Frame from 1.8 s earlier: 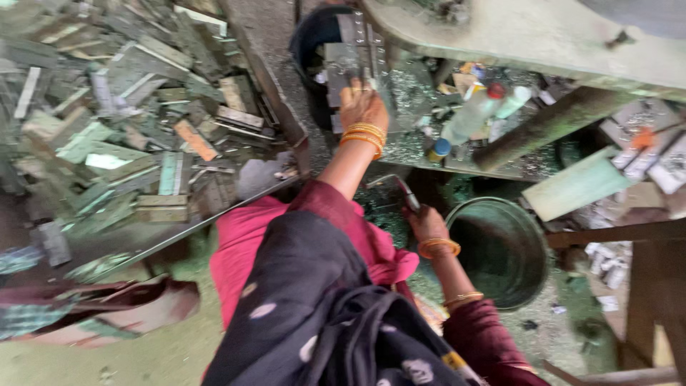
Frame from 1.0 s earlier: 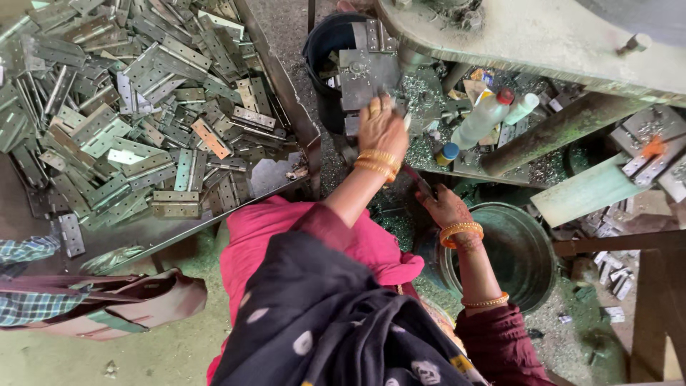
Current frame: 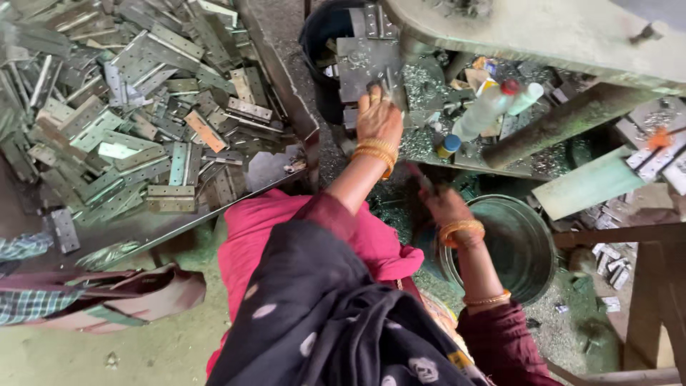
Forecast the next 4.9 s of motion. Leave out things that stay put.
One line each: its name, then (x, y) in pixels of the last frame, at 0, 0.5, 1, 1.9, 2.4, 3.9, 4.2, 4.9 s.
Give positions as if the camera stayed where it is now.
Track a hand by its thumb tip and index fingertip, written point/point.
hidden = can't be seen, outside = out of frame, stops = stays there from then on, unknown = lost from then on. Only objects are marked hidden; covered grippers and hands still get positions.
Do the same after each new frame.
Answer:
bent metal lever handle: (423, 182) (418, 179) (418, 192) (428, 181) (424, 177) (426, 179) (419, 196) (425, 181)
steel hinge: (388, 86) (372, 67) (377, 69) (379, 30) stops
steel hinge: hidden hidden hidden hidden hidden (394, 95) (388, 91) (382, 69)
left hand: (394, 108)/(388, 105) (380, 91)/(375, 83) (384, 96)/(380, 87) (371, 111)/(367, 92) (257, 122)/(254, 109) (402, 120)/(391, 114) (398, 118)/(385, 111) (385, 103)/(378, 97)
right hand: (419, 196)/(426, 201) (417, 192)/(429, 196) (415, 195)/(426, 201) (427, 192)/(440, 186) (430, 189)/(438, 170) (428, 193)/(441, 181) (419, 208)/(430, 207) (420, 199)/(431, 202)

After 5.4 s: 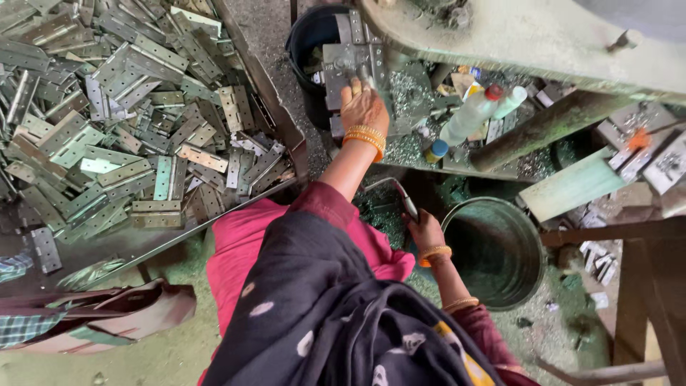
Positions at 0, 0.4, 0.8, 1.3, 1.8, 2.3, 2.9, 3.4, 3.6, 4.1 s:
bent metal lever handle: (408, 204) (414, 186) (416, 180) (415, 194) (408, 202) (412, 196) (416, 193) stops
steel hinge: (369, 65) (368, 23) (368, 23) (368, 23) (368, 23) (368, 23) hidden hidden hidden hidden
steel hinge: hidden (386, 113) (386, 95) (378, 96) (373, 91) (373, 76) (380, 64) stops
steel hinge: hidden hidden hidden hidden hidden hidden hidden (252, 149) (241, 153) (387, 113)
left hand: (375, 91)/(366, 80) (371, 137)/(377, 121) (398, 114)/(392, 121) (390, 113)/(378, 106) (385, 111)/(376, 105) (380, 110)/(375, 105) (307, 152)/(290, 131) (271, 166)/(261, 156) (250, 150)/(227, 142) (385, 128)/(381, 116)
right hand: (411, 211)/(419, 212) (410, 193)/(426, 193) (413, 189)/(426, 187) (410, 203)/(423, 204) (409, 206)/(420, 207) (410, 206)/(419, 210) (413, 202)/(425, 205) (412, 204)/(424, 208) (409, 204)/(419, 205) (413, 207)/(425, 207)

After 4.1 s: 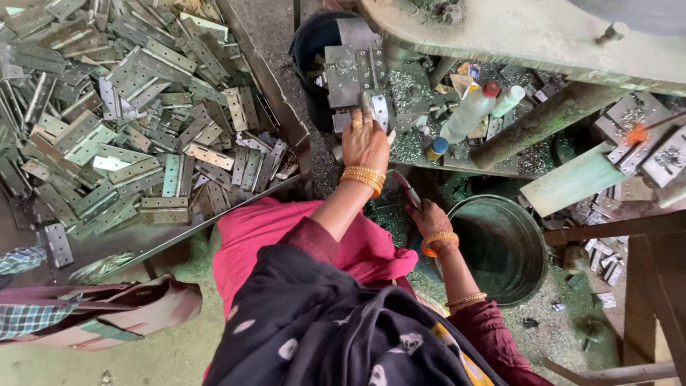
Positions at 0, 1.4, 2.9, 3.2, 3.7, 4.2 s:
bent metal lever handle: (412, 195) (414, 198) (411, 185) (411, 180) (412, 181) (411, 187)
steel hinge: (371, 69) (372, 37) hidden hidden hidden hidden
steel hinge: (374, 112) (375, 77) (358, 30) stops
steel hinge: hidden hidden (386, 133) (379, 94) (373, 106) (369, 89)
left hand: (376, 128)/(372, 117) (373, 103)/(371, 90) (373, 144)/(380, 139) (387, 98)/(390, 105) (375, 122)/(369, 117) (376, 109)/(371, 103)
right hand: (407, 206)/(419, 206) (407, 205)/(418, 211) (408, 196)/(420, 189) (409, 190)/(421, 181) (406, 194)/(418, 180) (410, 202)/(420, 200)

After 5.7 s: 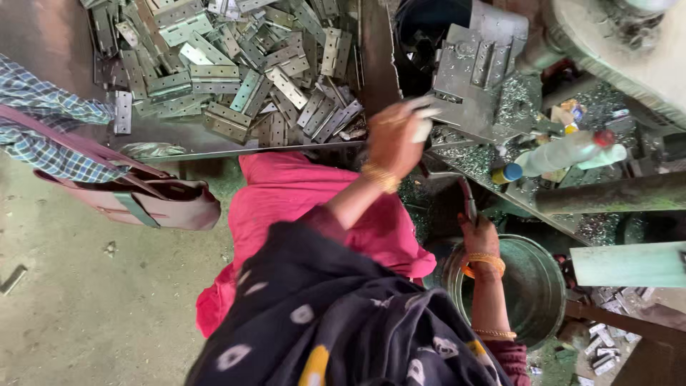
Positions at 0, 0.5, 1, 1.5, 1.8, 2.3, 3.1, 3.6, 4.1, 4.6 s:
bent metal lever handle: (469, 204) (463, 202) (466, 200) (466, 201) (477, 197) (471, 201) (471, 199) (463, 209) (469, 201) (480, 194)
steel hinge: (490, 64) (490, 64) (490, 64) (490, 64) (490, 64) (497, 55) (505, 29) (504, 18) hidden hidden
steel hinge: hidden hidden (320, 106) (498, 112) (489, 109) (490, 101) (499, 75) (491, 66) (501, 50) (517, 10)
left hand: (428, 132)/(428, 118) (323, 123)/(317, 106) (314, 121)/(309, 111) (490, 133)/(494, 116) (473, 130)/(469, 129) (475, 126)/(464, 123) (477, 112)/(472, 100) (478, 96)/(473, 86) (483, 90)/(482, 77) (511, 120)/(514, 111)
right hand: (457, 215)/(465, 218) (458, 213)/(466, 220) (460, 213)/(463, 217) (456, 212)/(464, 216) (468, 209)/(484, 220) (459, 212)/(468, 221) (464, 208)/(473, 216) (462, 210)/(471, 218) (455, 211)/(464, 218) (473, 198)/(481, 194)

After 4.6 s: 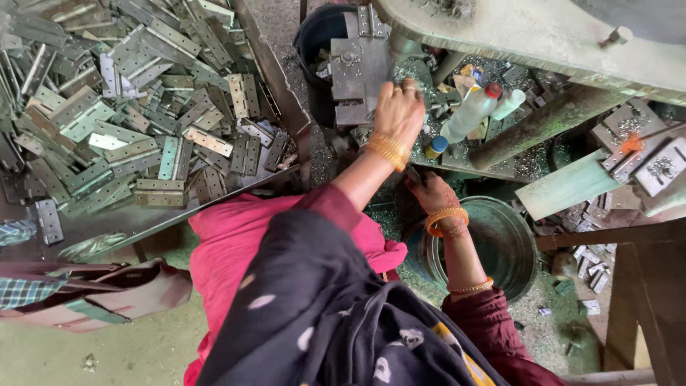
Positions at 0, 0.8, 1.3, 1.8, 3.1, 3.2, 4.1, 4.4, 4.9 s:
bent metal lever handle: (415, 176) (415, 184) (411, 191) (419, 179) (411, 186) (411, 188) (417, 182) (410, 199) (410, 199)
steel hinge: (405, 85) (384, 82) (377, 79) (381, 65) (383, 57) (383, 57) (383, 57) (380, 53) (381, 44)
steel hinge: hidden hidden hidden hidden hidden (243, 154) (386, 108) (383, 95) (383, 86)
left hand: (411, 105)/(411, 97) (395, 112)/(382, 104) (386, 99)/(381, 96) (380, 101)/(375, 98) (247, 159)/(240, 147) (245, 156)/(243, 144) (392, 128)/(384, 120) (390, 125)/(378, 129) (389, 111)/(381, 95)
right hand: (409, 182)/(417, 175) (410, 196)/(422, 198) (409, 195)/(419, 198) (415, 201)/(424, 205) (406, 202)/(415, 205) (405, 202)/(413, 201) (413, 190)/(430, 192) (408, 209)/(417, 209) (407, 206)/(418, 207)

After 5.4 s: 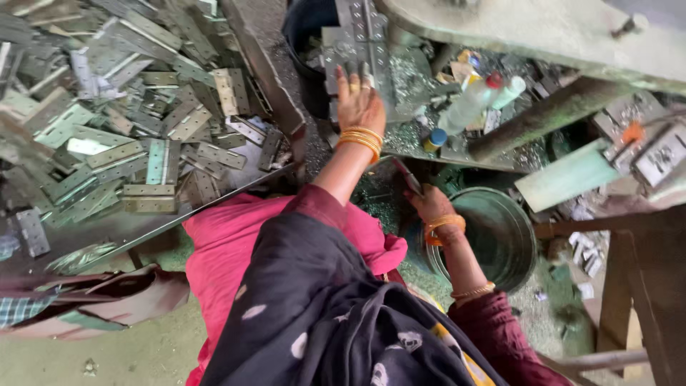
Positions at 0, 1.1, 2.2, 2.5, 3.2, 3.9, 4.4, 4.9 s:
bent metal lever handle: (412, 181) (413, 171) (410, 180) (406, 185) (403, 196) (418, 195) hidden hidden
steel hinge: (371, 64) (364, 14) (364, 14) (364, 14) hidden hidden hidden hidden
steel hinge: hidden (396, 113) (372, 91) (369, 75) (360, 60) (358, 71) stops
left hand: (373, 102)/(370, 89) (381, 130)/(387, 122) (377, 108)/(367, 102) (374, 109)/(371, 107) (373, 93)/(366, 82) (293, 166)/(284, 153) (258, 156)/(258, 149) (276, 169)/(261, 153)
right hand: (407, 193)/(420, 197) (406, 180)/(422, 180) (402, 191)/(415, 194) (399, 196)/(413, 199) (403, 199)/(413, 200) (412, 211)/(413, 202) unknown

